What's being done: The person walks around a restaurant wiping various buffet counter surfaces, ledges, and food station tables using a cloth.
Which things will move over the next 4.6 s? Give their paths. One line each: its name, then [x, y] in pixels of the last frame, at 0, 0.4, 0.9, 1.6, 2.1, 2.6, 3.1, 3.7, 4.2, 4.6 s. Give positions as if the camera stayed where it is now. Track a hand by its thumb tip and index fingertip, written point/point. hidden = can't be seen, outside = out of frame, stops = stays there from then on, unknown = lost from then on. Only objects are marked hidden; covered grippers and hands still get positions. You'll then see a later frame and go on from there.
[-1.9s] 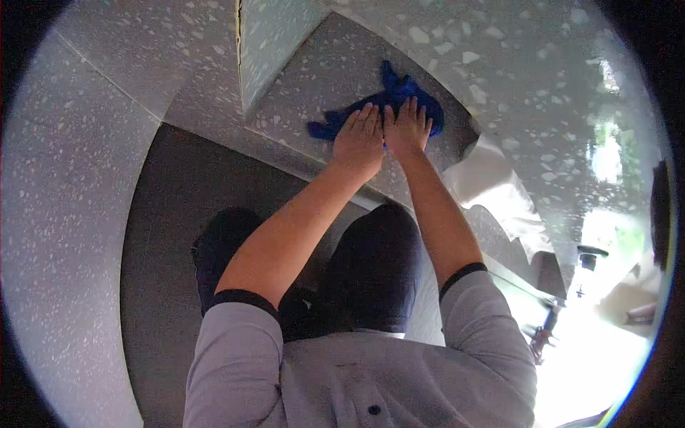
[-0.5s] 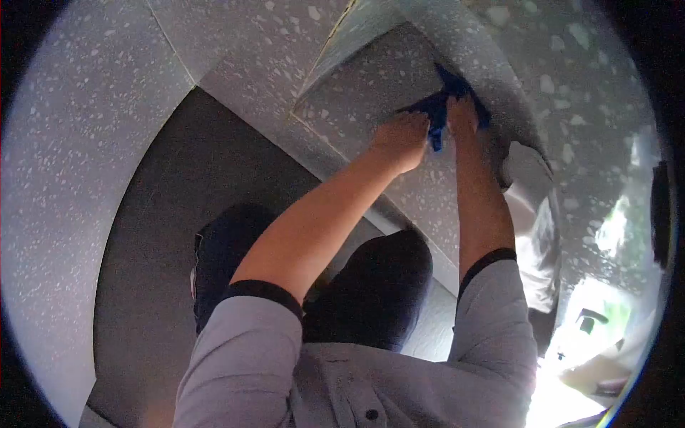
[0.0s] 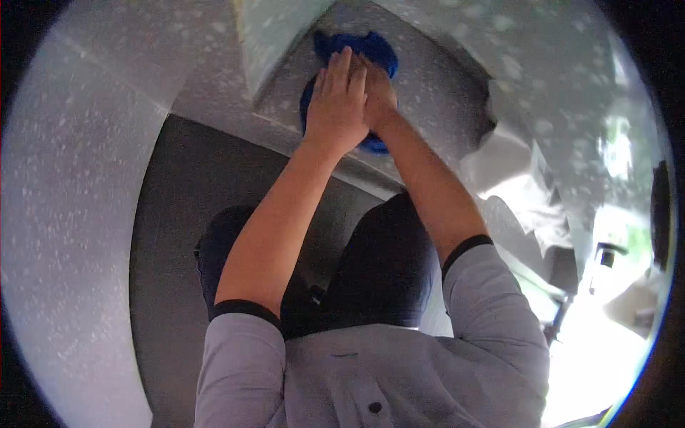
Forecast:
blue cleaning cloth: [348, 86] [438, 118] [437, 102] [442, 120] [397, 106] [419, 135] [420, 122] [355, 146] [384, 150] [410, 153]
left hand: [362, 98]/[364, 72] [454, 150]/[448, 122] [460, 119]/[449, 95] [437, 159]/[444, 134] [395, 128]/[399, 108] [404, 174]/[420, 155] [397, 151]/[413, 131] [400, 147]/[413, 124] [396, 210]/[384, 175] [409, 220]/[402, 185]
right hand: [348, 90]/[347, 60] [441, 135]/[453, 115] [450, 101]/[459, 89] [444, 135]/[461, 124] [403, 99]/[427, 88] [423, 156]/[436, 140] [415, 131]/[434, 120] [404, 145]/[408, 138] [372, 163]/[396, 135] [398, 200]/[407, 158]

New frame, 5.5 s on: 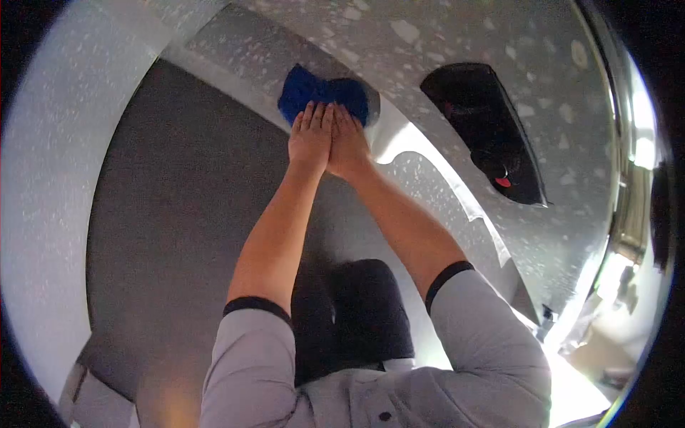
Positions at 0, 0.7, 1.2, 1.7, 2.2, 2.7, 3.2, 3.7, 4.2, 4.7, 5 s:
blue cleaning cloth: [322, 98] [337, 102] [352, 119] [385, 162] [428, 191] [404, 165] [425, 183] [428, 194] [425, 189] [414, 178] [419, 180]
left hand: [326, 131]/[328, 103] [332, 137]/[339, 109] [362, 146]/[369, 123] [375, 168]/[391, 145] [420, 193]/[436, 179] [375, 179]/[404, 151] [416, 187]/[427, 173] [409, 210]/[433, 184] [400, 203]/[435, 181] [394, 190]/[420, 164] [403, 196]/[426, 176]
right hand: [322, 144]/[330, 107] [332, 151]/[344, 115] [359, 167]/[372, 137] [374, 182]/[398, 151] [413, 210]/[442, 188] [384, 187]/[412, 156] [405, 206]/[434, 181] [404, 209]/[443, 187] [408, 212]/[444, 188] [400, 202]/[429, 174] [406, 204]/[432, 176]

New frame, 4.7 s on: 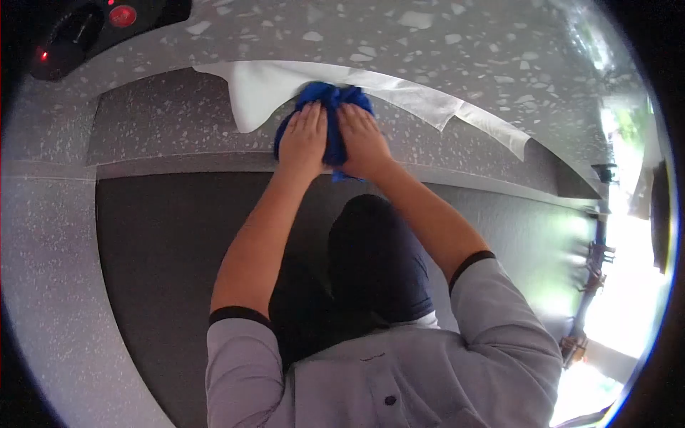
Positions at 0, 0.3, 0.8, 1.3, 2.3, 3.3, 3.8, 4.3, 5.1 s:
blue cleaning cloth: [330, 126] [337, 124] [395, 137] [328, 127] [345, 124] [388, 131] [362, 130] [378, 136] [394, 163]
left hand: [323, 154]/[322, 106] [334, 153]/[337, 114] [386, 150]/[397, 118] [313, 153]/[321, 108] [328, 150]/[337, 111] [380, 166]/[385, 111] [346, 148]/[344, 112] [373, 156]/[375, 123] [410, 168]/[401, 146]
right hand: [336, 162]/[341, 109] [345, 159]/[348, 110] [401, 165]/[406, 121] [339, 160]/[337, 111] [358, 162]/[358, 111] [389, 163]/[396, 112] [377, 157]/[384, 125] [380, 158]/[390, 129] [481, 236]/[483, 206]

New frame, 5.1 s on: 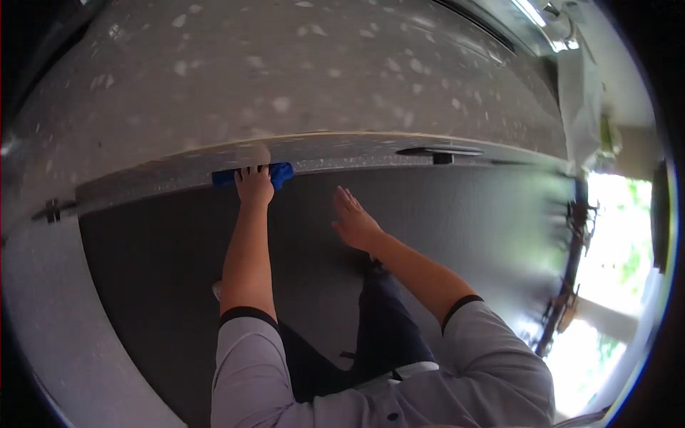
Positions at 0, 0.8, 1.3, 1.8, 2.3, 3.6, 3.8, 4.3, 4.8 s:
blue cleaning cloth: [257, 174] [300, 157] [295, 143] [297, 143] [344, 140] [336, 144] [368, 142] [356, 140] [402, 139]
left hand: [270, 175]/[263, 158] [315, 164]/[310, 146] [299, 138]/[289, 123] [293, 145]/[282, 128] [346, 142]/[338, 126] [340, 154]/[328, 137] [374, 150]/[364, 132] [354, 143]/[346, 126] [408, 143]/[403, 126]
right hand: [336, 225]/[336, 198] [328, 185]/[320, 164] [304, 149]/[302, 127] [301, 144]/[303, 122] [351, 143]/[354, 124] [348, 157]/[345, 138] [377, 151]/[378, 132] [359, 143]/[362, 123] [409, 142]/[413, 126]

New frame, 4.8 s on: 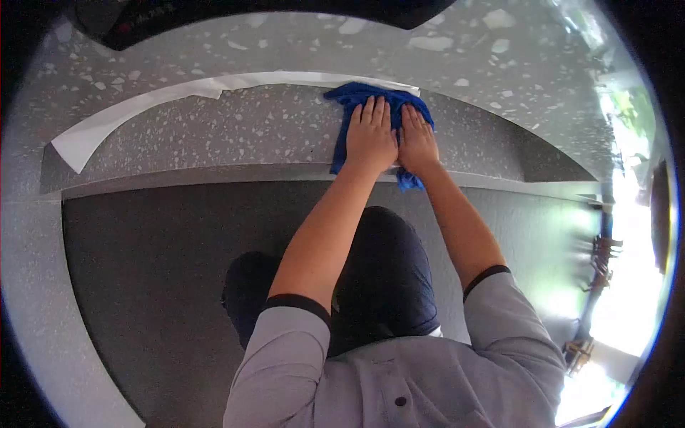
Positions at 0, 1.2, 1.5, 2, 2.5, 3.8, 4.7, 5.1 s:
blue cleaning cloth: [385, 124] [382, 128] [376, 139] [371, 138] [378, 131] [457, 131] [449, 109] [444, 102]
left hand: [393, 129]/[385, 102] [384, 127]/[376, 104] [372, 145]/[361, 125] [385, 145]/[362, 127] [382, 147]/[367, 126] [418, 135]/[410, 121] stops
right hand: [399, 130]/[406, 106] [395, 124]/[402, 103] [384, 147]/[394, 129] [385, 146]/[389, 125] [387, 140]/[378, 115] [447, 123]/[453, 104] [439, 58]/[437, 48] [424, 60]/[422, 48]

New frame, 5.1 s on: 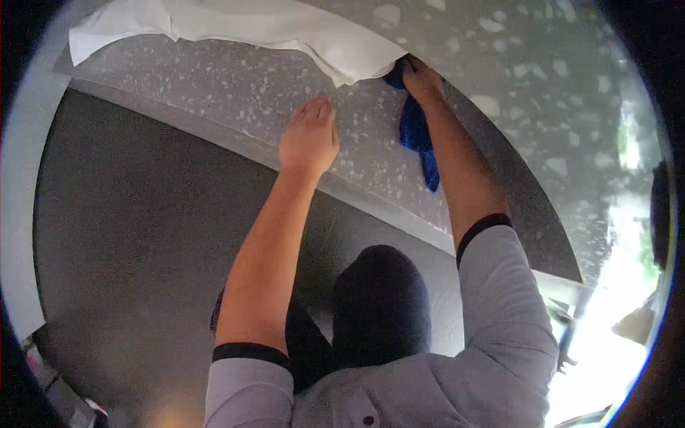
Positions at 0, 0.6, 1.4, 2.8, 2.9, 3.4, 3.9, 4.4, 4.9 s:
blue cleaning cloth: [415, 120] [398, 140] [448, 180] [427, 220] [420, 216] [450, 243] [441, 241] [449, 244] [433, 241]
left hand: [329, 122]/[327, 105] [382, 141]/[387, 119] [443, 178]/[438, 150] [427, 159]/[431, 137] [411, 150]/[415, 129] [466, 195]/[467, 173] [461, 208]/[474, 192] [481, 204]/[488, 189] [441, 188]/[452, 166]
right hand: [406, 63]/[411, 52] [393, 128]/[400, 105] [465, 123]/[469, 116] [424, 168]/[423, 151] [414, 162]/[413, 141] [464, 206]/[467, 190] [457, 212]/[471, 197] [465, 216]/[480, 200] [443, 193]/[448, 178]

